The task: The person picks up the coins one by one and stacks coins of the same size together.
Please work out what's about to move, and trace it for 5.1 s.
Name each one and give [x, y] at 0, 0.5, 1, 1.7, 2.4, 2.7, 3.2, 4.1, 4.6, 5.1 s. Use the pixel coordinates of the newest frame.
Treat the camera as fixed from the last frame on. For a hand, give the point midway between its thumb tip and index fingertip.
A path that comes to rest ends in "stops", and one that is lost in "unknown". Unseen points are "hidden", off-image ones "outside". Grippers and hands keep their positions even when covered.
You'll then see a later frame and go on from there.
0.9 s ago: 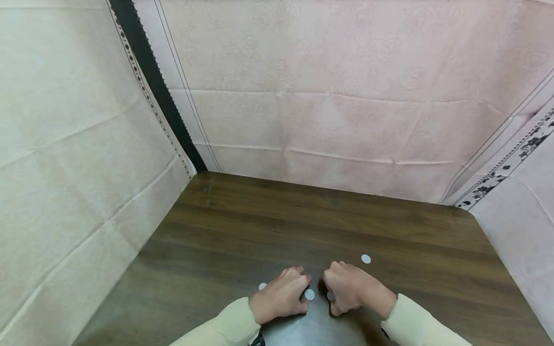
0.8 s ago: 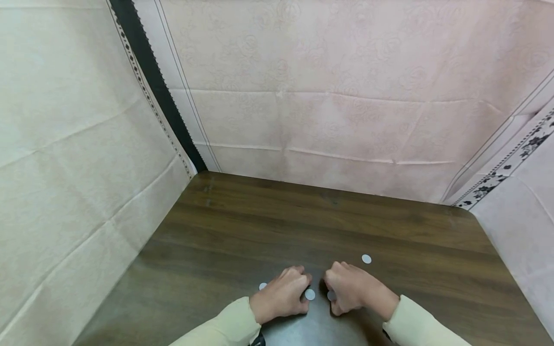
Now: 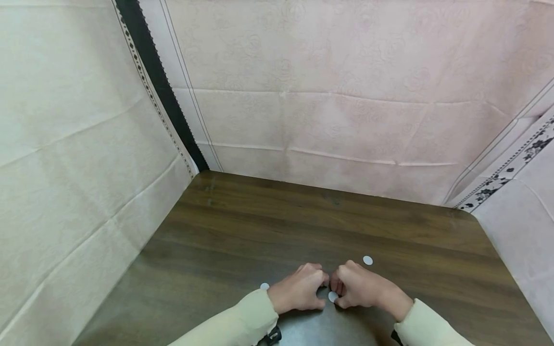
small silver coin: [368, 260] [368, 260] [368, 260] [367, 261] [367, 261] [367, 260] [366, 259] [366, 261] [366, 266] [362, 274]
right hand: [334, 297] [335, 299] [338, 300] [358, 276] [367, 262] [366, 262] [370, 261] [368, 263] [366, 268] [362, 275]

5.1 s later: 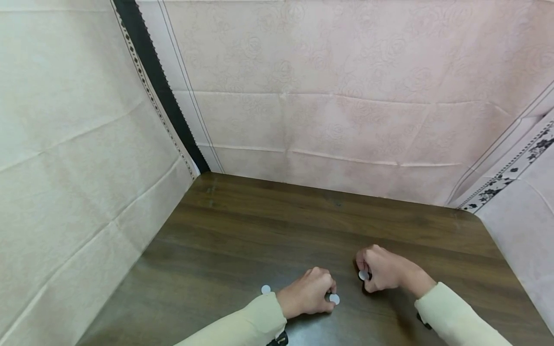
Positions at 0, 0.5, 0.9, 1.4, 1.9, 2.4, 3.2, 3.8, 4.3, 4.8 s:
small silver coin: [364, 276] [356, 284] [349, 292] [345, 298] [340, 300] stops
right hand: [364, 277] [357, 286] [351, 294] [346, 300] [341, 303] [338, 304] unknown

